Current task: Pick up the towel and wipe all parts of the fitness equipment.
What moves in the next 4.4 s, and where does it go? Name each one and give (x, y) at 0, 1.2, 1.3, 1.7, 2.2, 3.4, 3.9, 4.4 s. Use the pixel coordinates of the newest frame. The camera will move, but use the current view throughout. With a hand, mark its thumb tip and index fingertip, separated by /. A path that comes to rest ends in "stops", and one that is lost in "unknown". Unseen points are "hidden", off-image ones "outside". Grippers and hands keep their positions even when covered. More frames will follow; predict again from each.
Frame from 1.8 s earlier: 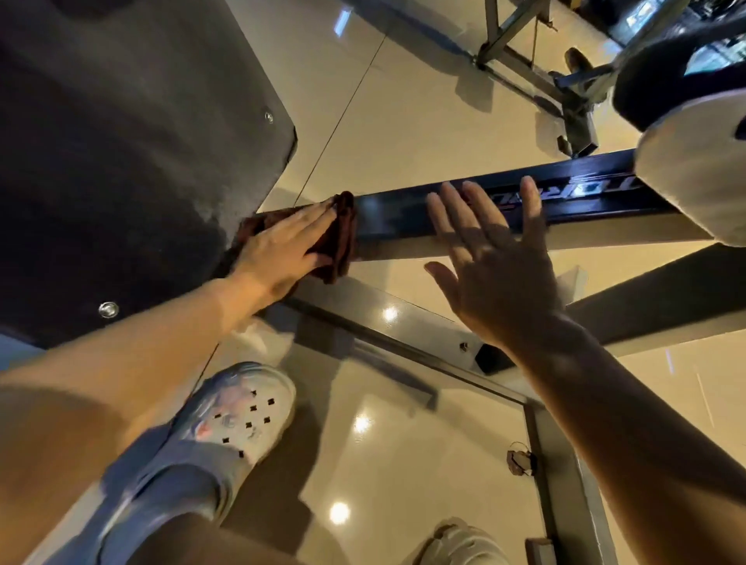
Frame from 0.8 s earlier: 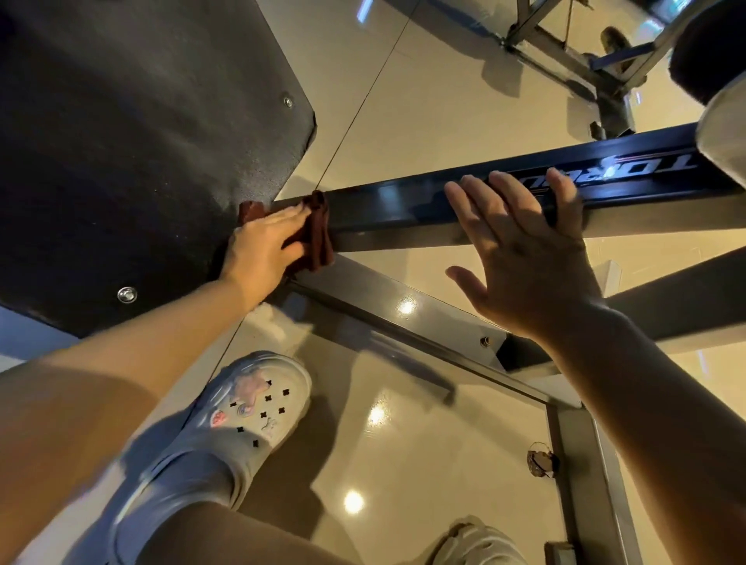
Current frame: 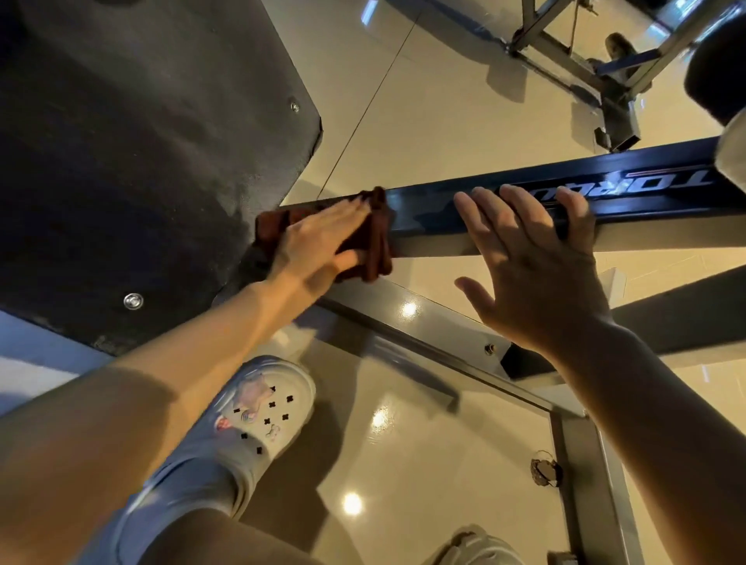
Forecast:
dark reddish-brown towel: (329, 235) (495, 226) (459, 225) (431, 228) (455, 226) hidden hidden outside
left hand: (363, 242)/(358, 196) (555, 246)/(566, 194) (501, 249)/(510, 197) (491, 249)/(486, 190) (497, 244)/(508, 186) unknown
right hand: (461, 266)/(479, 187) (636, 243)/(653, 170) (635, 253)/(634, 190) (635, 277)/(617, 209) outside unknown

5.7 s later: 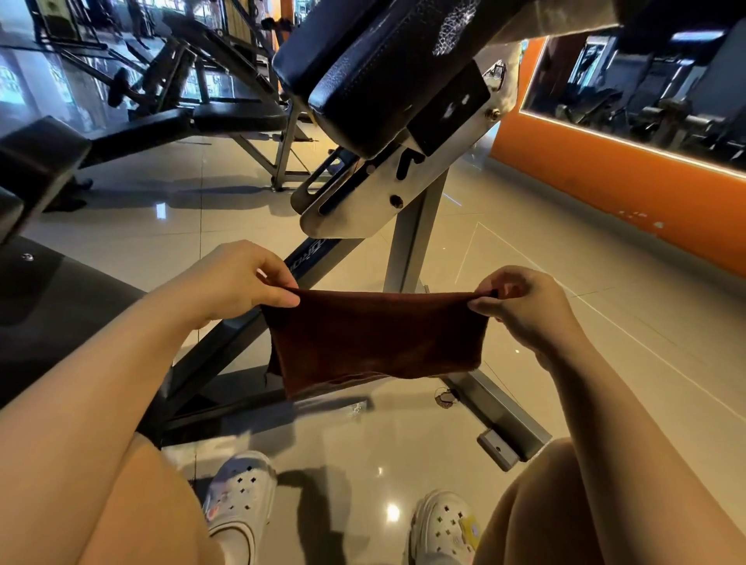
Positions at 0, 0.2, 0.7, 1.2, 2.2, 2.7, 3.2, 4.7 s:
dark reddish-brown towel: (375, 337) (376, 332) (368, 346) (380, 362) (386, 135) (344, 40) (375, 18) outside
left hand: (299, 296)/(301, 290) (288, 285)/(305, 278) (279, 293)/(292, 293) (303, 284)/(315, 284) (366, 73)/(362, 60) outside outside/(394, 15) outside
right hand: (469, 296)/(476, 291) (471, 298)/(478, 293) (459, 337)/(451, 313) (454, 288)/(449, 290) (461, 73)/(452, 59) (348, 6)/outside outside outside

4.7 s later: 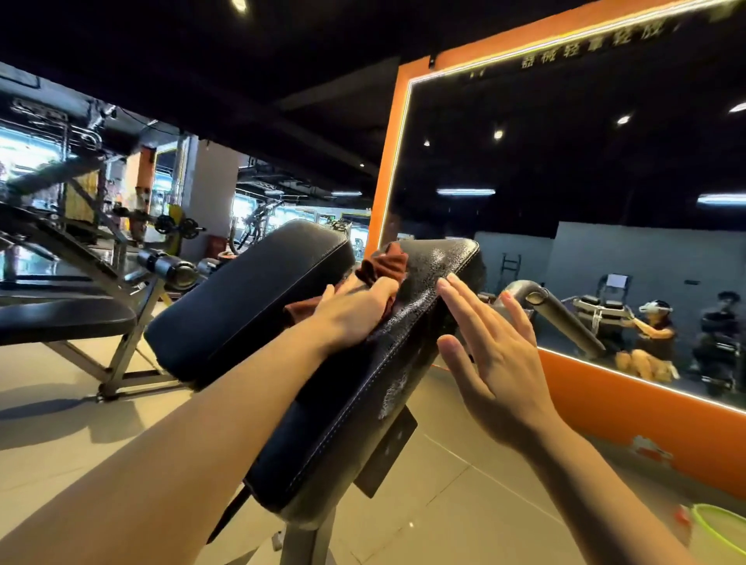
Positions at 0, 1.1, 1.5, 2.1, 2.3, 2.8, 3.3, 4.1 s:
dark reddish-brown towel: (364, 285) (314, 351) (395, 242) (402, 244) (406, 256) (371, 257) (386, 243) (394, 244)
left hand: (387, 283)/(400, 292) (331, 373)/(327, 340) (425, 237)/(426, 264) (424, 251)/(418, 282) (428, 262)/(429, 292) (382, 263)/(387, 288) (400, 248)/(408, 273) (422, 238)/(407, 241)
right hand: (443, 326)/(436, 275) (457, 325)/(447, 273) (464, 316)/(454, 269) (475, 318)/(462, 278) (474, 319)/(462, 281) (472, 321)/(463, 281) (463, 318)/(456, 281) (459, 316)/(458, 282)

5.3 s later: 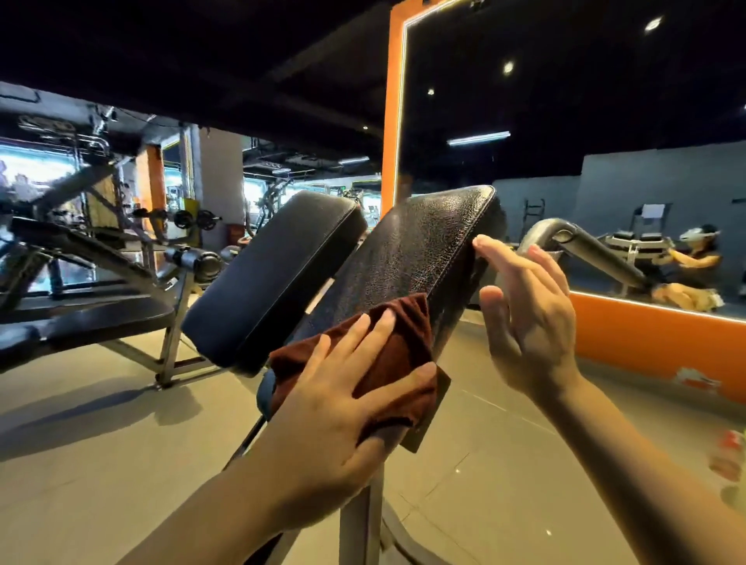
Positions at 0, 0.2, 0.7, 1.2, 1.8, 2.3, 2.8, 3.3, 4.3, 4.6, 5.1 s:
dark reddish-brown towel: (367, 359) (380, 335) (370, 387) (447, 250) (449, 256) (418, 314) (472, 227) (404, 349) (367, 410) (384, 365) (382, 384)
left hand: (416, 420)/(448, 361) (433, 373)/(446, 325) (395, 449)/(408, 407) (484, 285)/(497, 244) (482, 290)/(482, 258) (434, 364)/(436, 327) (501, 258)/(499, 231) (425, 406)/(430, 367) (405, 465)/(391, 414) (419, 409)/(415, 363) (412, 416)/(411, 374)
right hand: (490, 274)/(482, 240) (495, 266)/(487, 231) (495, 274)/(484, 237) (517, 302)/(520, 254) (530, 304)/(510, 279) (526, 313)/(507, 287) (535, 309)/(510, 282) (540, 331)/(520, 300) (528, 323)/(510, 285) (532, 334)/(517, 284) (526, 329)/(521, 287)

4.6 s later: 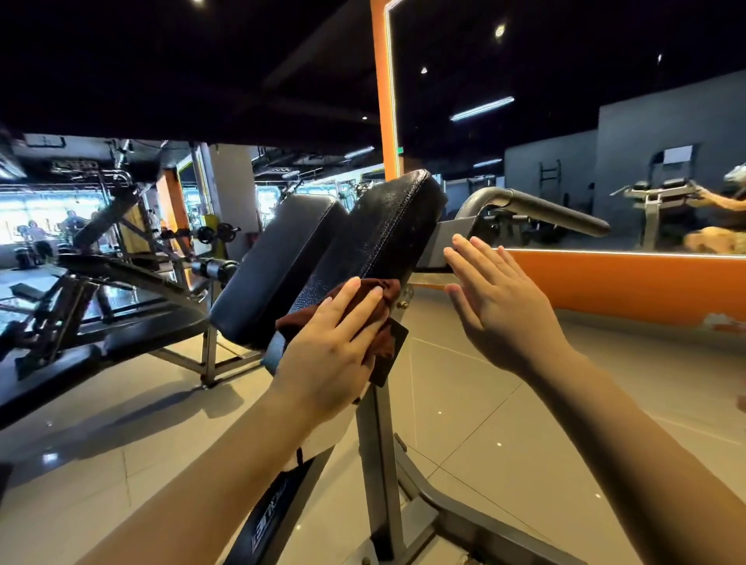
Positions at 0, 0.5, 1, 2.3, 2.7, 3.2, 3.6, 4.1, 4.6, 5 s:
dark reddish-brown towel: (347, 320) (346, 334) (329, 358) (472, 403) (528, 319) (479, 265) (477, 267) (474, 268) (403, 346) (417, 362)
left hand: (374, 348)/(374, 317) (367, 352)/(371, 326) (351, 390)/(356, 355) (438, 337)/(456, 314) (383, 297)/(371, 245) (362, 297)/(358, 251) (364, 294)/(365, 255) (359, 291)/(363, 253) (330, 286)/(342, 260) (332, 286)/(345, 263)
right hand: (446, 281)/(446, 246) (447, 279)/(451, 248) (447, 286)/(452, 253) (503, 337)/(479, 337) (575, 266)/(565, 242) (438, 273)/(466, 236) (441, 285)/(465, 249) (449, 285)/(469, 249) (370, 363)/(398, 327) (382, 356)/(408, 328)

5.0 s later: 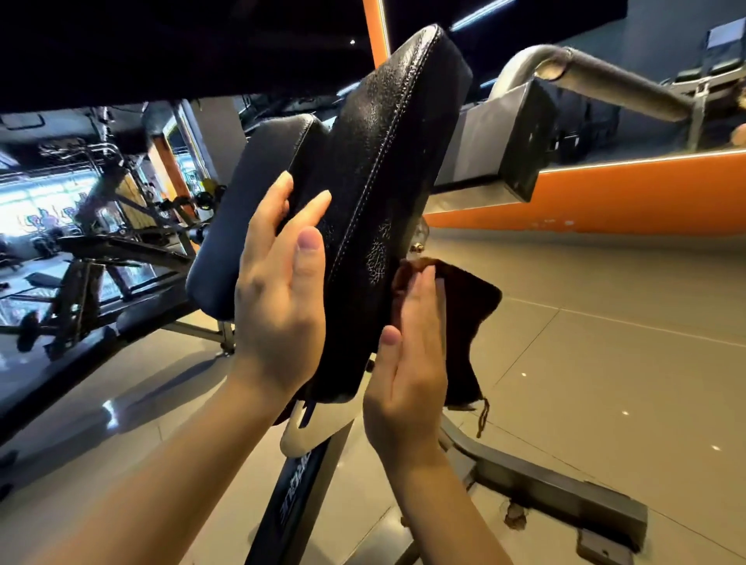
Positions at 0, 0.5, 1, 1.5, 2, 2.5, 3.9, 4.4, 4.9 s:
dark reddish-brown towel: (445, 326) (432, 337) (417, 291) (388, 354) (407, 422) (377, 411) (340, 313) (360, 265) (376, 225)
left hand: (301, 229)/(323, 192) (298, 234)/(324, 202) (277, 236)/(309, 202) (381, 226)/(367, 263) (382, 270)/(393, 263) (323, 281)/(346, 257) unknown
right hand: (395, 323)/(428, 278) (392, 333)/(420, 281) (362, 261)/(380, 209) (408, 272)/(427, 206) (443, 303)/(450, 185) (382, 327)/(399, 319) (299, 315)/(363, 233) unknown

